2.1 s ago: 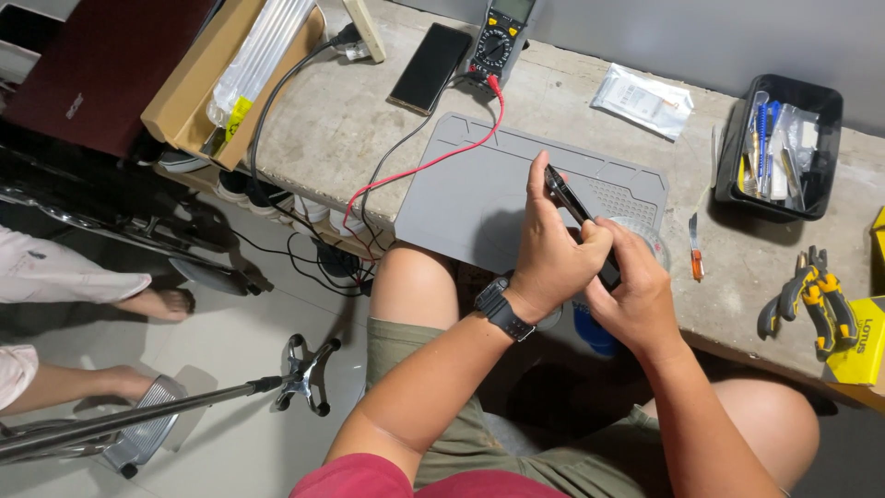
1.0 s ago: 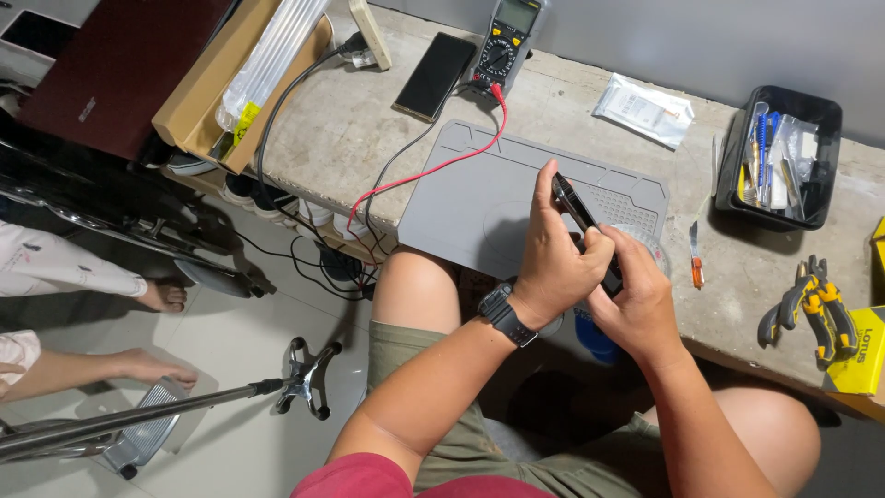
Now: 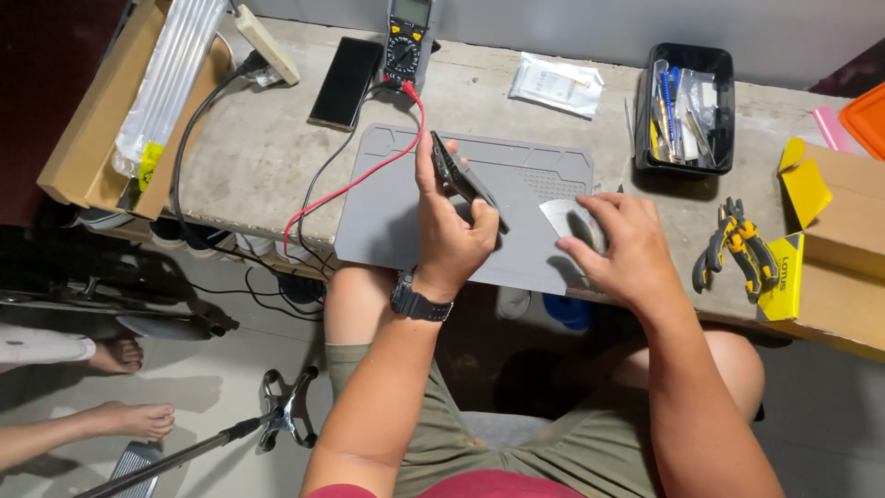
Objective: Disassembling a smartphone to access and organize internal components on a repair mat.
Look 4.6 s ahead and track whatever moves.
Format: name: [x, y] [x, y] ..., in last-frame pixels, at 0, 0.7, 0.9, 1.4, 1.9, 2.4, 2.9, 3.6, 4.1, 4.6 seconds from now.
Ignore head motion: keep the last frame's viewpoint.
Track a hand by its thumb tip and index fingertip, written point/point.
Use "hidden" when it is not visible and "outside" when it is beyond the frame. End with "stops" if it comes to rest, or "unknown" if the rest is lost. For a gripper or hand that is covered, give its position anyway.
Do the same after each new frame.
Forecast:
black smartphone body: [459, 183] [466, 187] [460, 186] [455, 188] [468, 195] [472, 201] [488, 209] [492, 214] [492, 207] [484, 205]
black phone back cover: [473, 183] [475, 181] [469, 180] [464, 184] [478, 191] [482, 197] [497, 205] [503, 212] [507, 197] [505, 185]
thin curved metal pry card: [567, 221] [559, 229] [558, 224] [492, 253] [501, 235] [506, 241] [518, 247] [514, 240] [512, 214] [518, 186]
left hand: [476, 206]/[420, 135] [489, 216]/[429, 147] [484, 210]/[429, 146] [485, 209]/[423, 150] [492, 215]/[436, 151] [491, 222]/[443, 155] [500, 223]/[469, 163] [507, 227]/[479, 170] [514, 213]/[474, 165] [509, 215]/[472, 164]
right hand: [566, 242]/[579, 199] [570, 239]/[579, 232] [574, 234]/[584, 221] [512, 264]/[499, 247] [522, 253]/[504, 229] [523, 253]/[505, 228] [523, 245]/[518, 231] [518, 239]/[514, 226] [517, 218]/[512, 195] [534, 206]/[524, 179]

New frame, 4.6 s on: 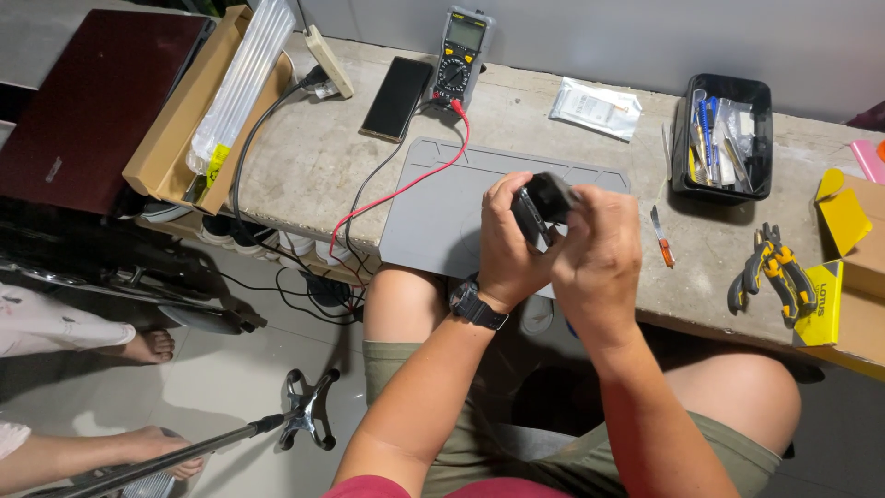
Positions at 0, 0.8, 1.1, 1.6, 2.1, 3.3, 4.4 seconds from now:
black smartphone body: [530, 216] [497, 196] [488, 194] [507, 194] [520, 198] [526, 205] [529, 209]
black phone back cover: [550, 198] [522, 193] [518, 188] [543, 193] [553, 213] [567, 214] [572, 219]
thin curved metal pry card: [567, 198] [601, 217] [615, 207] [639, 199] stops
left hand: [551, 227]/[522, 176] [526, 216]/[483, 155] [523, 209]/[474, 153] [546, 214]/[499, 158] [547, 240]/[528, 161] [546, 249]/[531, 172] [554, 246]/[535, 168]
right hand: [579, 218]/[573, 192] [610, 217]/[624, 185] [598, 218]/[612, 189] [569, 247]/[596, 188] [557, 278]/[578, 199] [571, 271]/[598, 199] [580, 262]/[615, 195]

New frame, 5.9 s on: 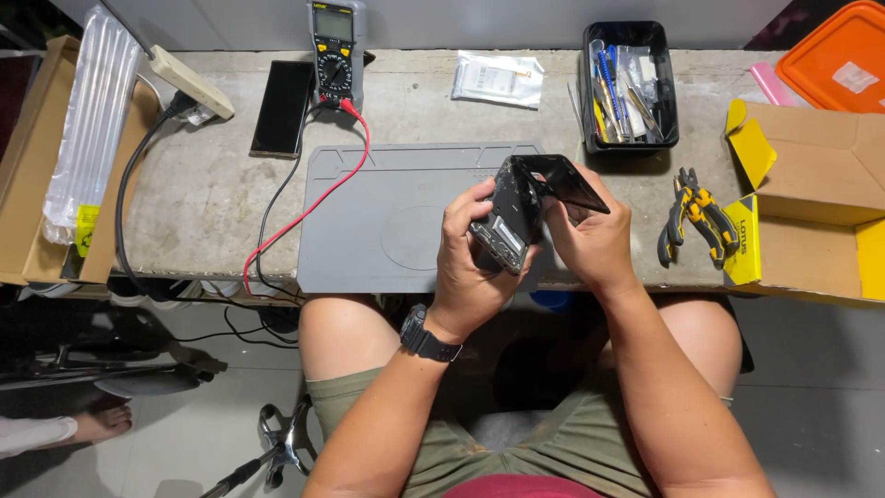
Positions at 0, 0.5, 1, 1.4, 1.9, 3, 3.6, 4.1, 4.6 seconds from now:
black smartphone body: [509, 219] [512, 217] [503, 209] [498, 199] [514, 212] [524, 234] [500, 220] [426, 189] [376, 178]
black phone back cover: [564, 184] [571, 170] [598, 142] [622, 133] [640, 129] [645, 124] [639, 127] [608, 129] [429, 137]
left hand: [536, 246]/[486, 207] [538, 248]/[485, 208] [523, 240]/[468, 198] [506, 235]/[443, 174] [492, 227]/[484, 195] [510, 235]/[510, 215] [485, 224]/[482, 201] [428, 197]/[411, 179] [379, 185]/[359, 174]
right hand: [549, 201]/[551, 173] [562, 203]/[560, 223] [562, 194]/[561, 180] [565, 186]/[572, 166] [581, 182]/[590, 170] [585, 182]/[596, 165] [585, 183]/[592, 164] [573, 188]/[574, 173] [463, 164]/[461, 150]

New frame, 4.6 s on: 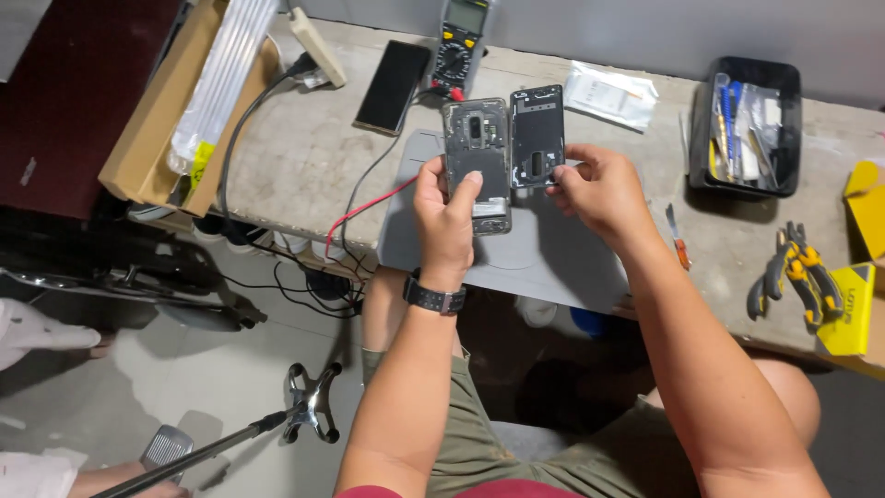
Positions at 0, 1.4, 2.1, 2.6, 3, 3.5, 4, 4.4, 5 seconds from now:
black smartphone body: [477, 166] [586, 202] [595, 208] [599, 207] [605, 205] [603, 206] [610, 214] stops
left hand: [478, 173]/[462, 158] [574, 248]/[571, 190] [579, 253]/[575, 198] [588, 242]/[581, 192] [595, 240]/[584, 192] [594, 238]/[583, 192] [599, 248]/[592, 196] stops
right hand: [558, 170]/[557, 155] [615, 243]/[622, 207] [617, 242]/[622, 211] [615, 238]/[623, 208] [620, 239]/[662, 193] [621, 240]/[632, 213] [631, 228]/[640, 206] [651, 214]/[644, 199] [654, 215]/[642, 201]

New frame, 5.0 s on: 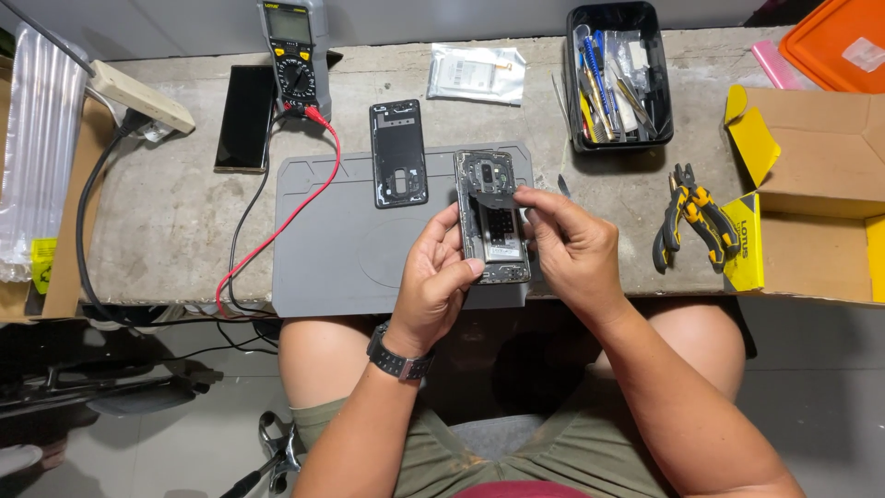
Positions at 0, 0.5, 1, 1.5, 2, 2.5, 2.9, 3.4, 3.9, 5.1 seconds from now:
black smartphone body: [492, 216] [487, 213] [485, 213] [486, 210] [487, 204] [506, 199] [481, 232] [477, 240] stops
left hand: [483, 263]/[472, 198] [476, 265]/[468, 197] [473, 268]/[466, 197] [475, 267]/[466, 197] [498, 267]/[465, 194] [528, 286]/[491, 201] [446, 230]/[428, 172] [451, 233]/[430, 181] [459, 233]/[438, 183] [455, 236]/[437, 185]
right hand: [533, 207]/[516, 196] [519, 224]/[509, 208] [518, 227]/[506, 211] [519, 228]/[508, 212] [529, 228]/[508, 205] [508, 246]/[532, 174] [488, 284]/[503, 194] [485, 291]/[495, 203] stops

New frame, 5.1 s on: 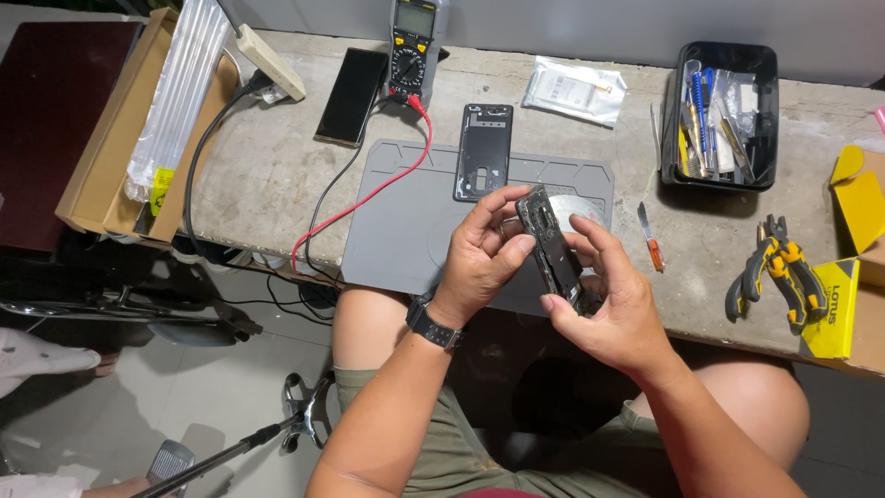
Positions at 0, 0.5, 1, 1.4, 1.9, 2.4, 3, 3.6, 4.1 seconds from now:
black smartphone body: [552, 250] [560, 239] [546, 240] [550, 247] [557, 260] [557, 266] stops
left hand: [529, 240]/[522, 188] [522, 225]/[523, 181] [498, 220]/[502, 190] [507, 220]/[514, 189] [525, 227]/[531, 191] [523, 230]/[529, 197] stops
right hand: [546, 301]/[576, 217] [540, 285]/[588, 209] [599, 251]/[599, 209] [600, 246]/[591, 218] [601, 240]/[590, 228] stops

